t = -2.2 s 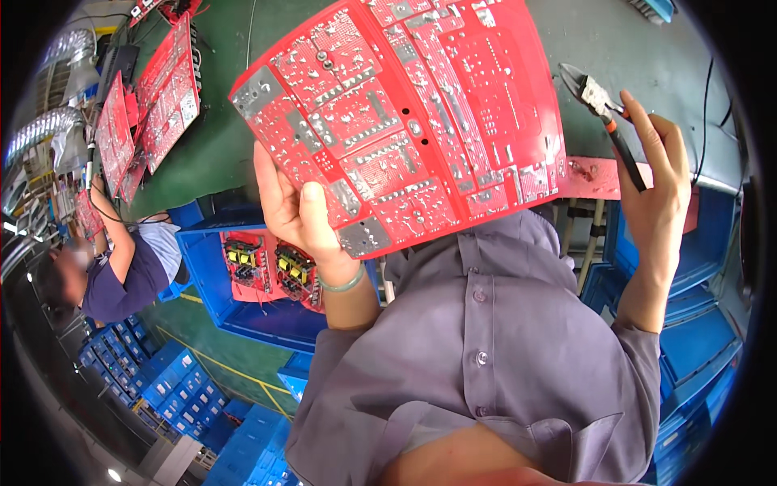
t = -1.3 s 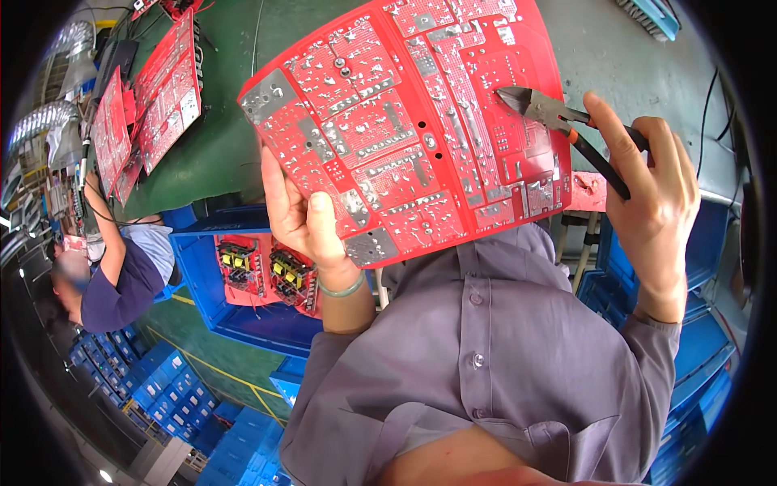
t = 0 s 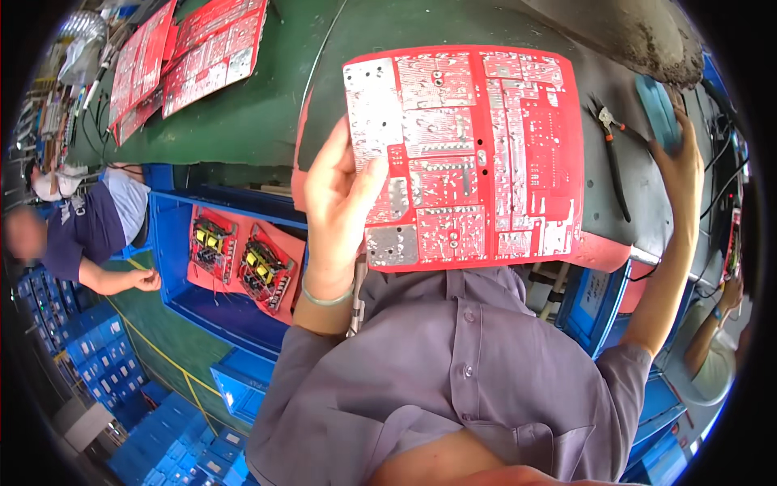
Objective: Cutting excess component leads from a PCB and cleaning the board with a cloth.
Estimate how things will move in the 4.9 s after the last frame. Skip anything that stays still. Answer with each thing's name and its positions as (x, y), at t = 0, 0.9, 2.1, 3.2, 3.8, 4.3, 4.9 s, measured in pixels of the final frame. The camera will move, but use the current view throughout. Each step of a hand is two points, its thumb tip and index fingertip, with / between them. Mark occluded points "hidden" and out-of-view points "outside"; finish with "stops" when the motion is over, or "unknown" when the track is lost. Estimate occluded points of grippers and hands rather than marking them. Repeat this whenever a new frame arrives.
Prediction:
red circuit board: (464, 158) (438, 165) (447, 165) (488, 150) (517, 105) (427, 171) (455, 159)
light blue scrub brush: (658, 113) (491, 57) (380, 32) (441, 3) (417, 6) (447, 59) (582, 124)
left hand: (381, 152)/(371, 108) (372, 105)/(390, 80) (382, 103)/(396, 75) (413, 85)/(410, 89) (446, 54)/(436, 44) (382, 94)/(387, 82) (375, 97)/(387, 65)
right hand: (658, 136)/(674, 109) (493, 85)/(480, 35) (412, 58)/(406, 17) (468, 17)/(463, 2) (437, 20)/outside (475, 84)/(479, 43) (566, 165)/(570, 113)

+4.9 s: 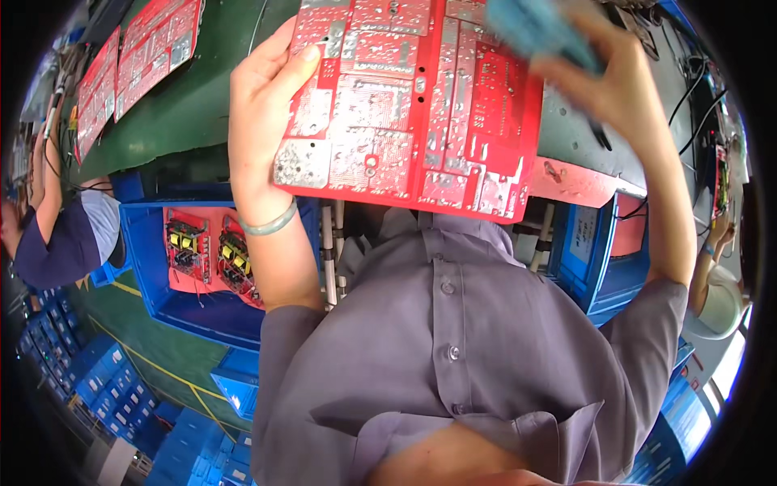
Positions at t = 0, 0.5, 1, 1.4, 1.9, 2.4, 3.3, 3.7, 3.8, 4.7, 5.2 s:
red circuit board: (410, 97) (414, 94) (411, 99) (405, 109) (417, 115) (419, 115) (415, 110) (439, 78) (433, 75) (455, 38) (439, 87)
light blue scrub brush: (543, 33) (485, 226) (613, 85) (573, 104) (572, 108) (572, 107) (460, 226) (532, 163) (499, 136) (315, 127) (579, 44)
left hand: (313, 45)/(325, 15) (308, 44)/(314, 12) (303, 53)/(303, 18) (348, 60)/(378, 22) (420, 83)/(493, 89) (414, 75)/(486, 86) (327, 179)/(368, 187) (362, 139)/(383, 153) (381, 143)/(388, 143) (388, 164)/(385, 165) (363, 145)/(317, 104)
right hand: (534, 86)/(530, 32) (530, 196)/(509, 148) (614, 112)/(610, 60) (593, 150)/(542, 93) (584, 154)/(535, 100) (583, 153)/(537, 99) (512, 229)/(485, 166) (538, 193)/(525, 112) (513, 178)/(487, 99) (354, 111)/(329, 57) (576, 68)/(565, 15)

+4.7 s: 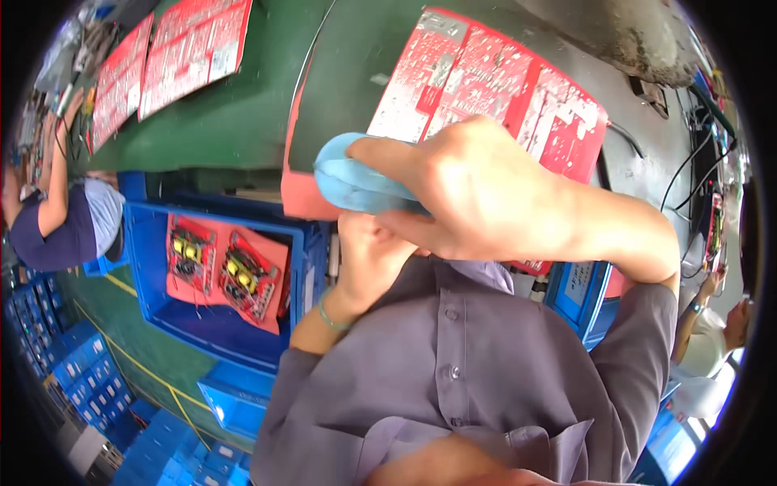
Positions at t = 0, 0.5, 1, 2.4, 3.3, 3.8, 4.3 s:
red circuit board: (498, 103) (479, 153) (483, 155) hidden (105, 79) stops
light blue scrub brush: (370, 176) (603, 123) (477, 5) (633, 180) (648, 143) (653, 150) (660, 160)
red circuit board: (248, 278) (248, 278) (248, 278) (248, 278) (251, 275) (195, 311) (135, 351)
left hand: (427, 217)/(423, 216) (409, 198)/(368, 150) (435, 177)/(396, 107) (98, 126)/(92, 113) (255, 255)/(239, 255) (197, 299)/(187, 296) (126, 363)/(115, 333)
right hand: (409, 168)/(392, 110) (597, 145)/(595, 93) (488, 33)/outside (643, 185)/(655, 163) (661, 134)/(666, 120) unknown

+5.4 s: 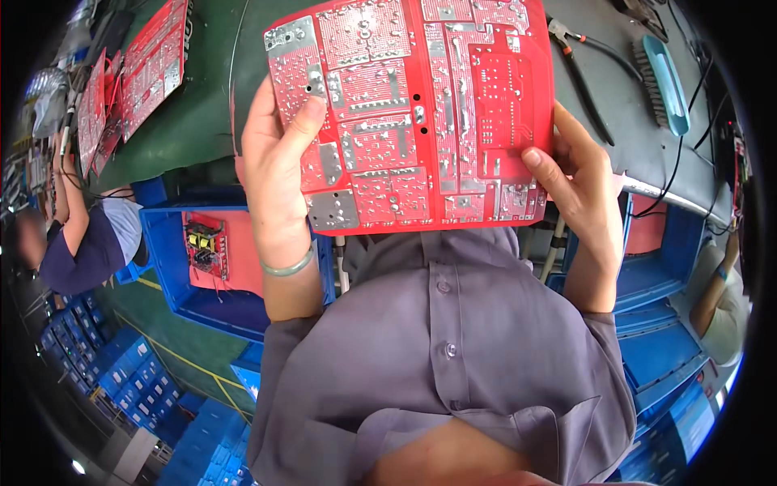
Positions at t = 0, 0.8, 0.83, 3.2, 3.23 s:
red circuit board: (413, 115) (406, 119) (408, 121) (648, 69) (667, 75)
left hand: (318, 92)/(306, 59) (320, 98)/(299, 64) (320, 97)/(300, 62) (411, 50)/outside (445, 73)/(484, 24)
right hand: (527, 145)/(534, 101) (586, 79)/(597, 34) (590, 80)/(600, 36) (620, 165)/(630, 132) (651, 165)/(650, 137)

